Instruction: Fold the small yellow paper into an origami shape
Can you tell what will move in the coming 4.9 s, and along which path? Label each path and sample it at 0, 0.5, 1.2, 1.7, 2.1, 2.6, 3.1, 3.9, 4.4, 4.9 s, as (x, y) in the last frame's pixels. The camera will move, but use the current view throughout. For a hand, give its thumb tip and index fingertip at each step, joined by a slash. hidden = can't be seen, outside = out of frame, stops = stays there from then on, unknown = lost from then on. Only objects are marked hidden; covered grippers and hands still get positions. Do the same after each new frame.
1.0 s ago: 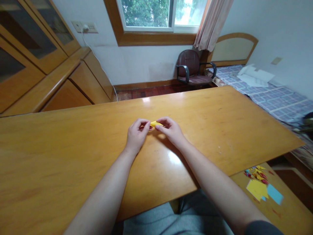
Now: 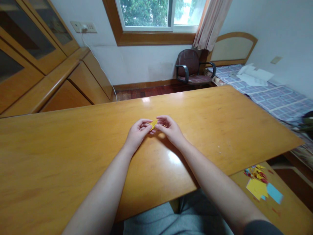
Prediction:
right hand: (156, 126)/(157, 120) (157, 125)/(158, 121) (155, 126)/(157, 123) (157, 127)/(156, 123) (156, 126)/(156, 128) (157, 126)/(157, 127) stops

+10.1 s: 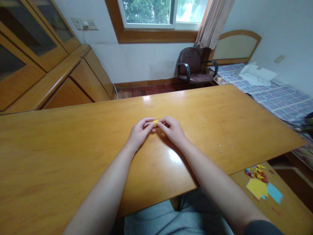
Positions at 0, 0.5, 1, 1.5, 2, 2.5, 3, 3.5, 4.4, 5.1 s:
left hand: (155, 124)/(155, 121) (155, 125)/(155, 122) (155, 126)/(156, 124) (154, 125)/(155, 125) (154, 125)/(155, 125) (154, 124)/(153, 123) (152, 122)/(151, 123) (149, 121)/(148, 120) (150, 122)/(149, 121) (154, 125)/(153, 125)

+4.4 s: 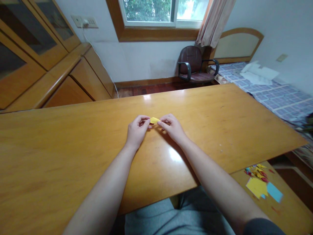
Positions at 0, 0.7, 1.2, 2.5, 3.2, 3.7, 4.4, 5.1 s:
small folded yellow paper: (154, 121) (155, 126) (157, 125) (155, 129) (155, 126) (155, 124) stops
left hand: (151, 120)/(149, 120) (155, 124)/(154, 124) (153, 122)/(152, 122) (155, 123)/(154, 124) (153, 122)/(152, 126) (152, 121)/(151, 125) (151, 121)/(152, 126) (153, 123)/(153, 126)

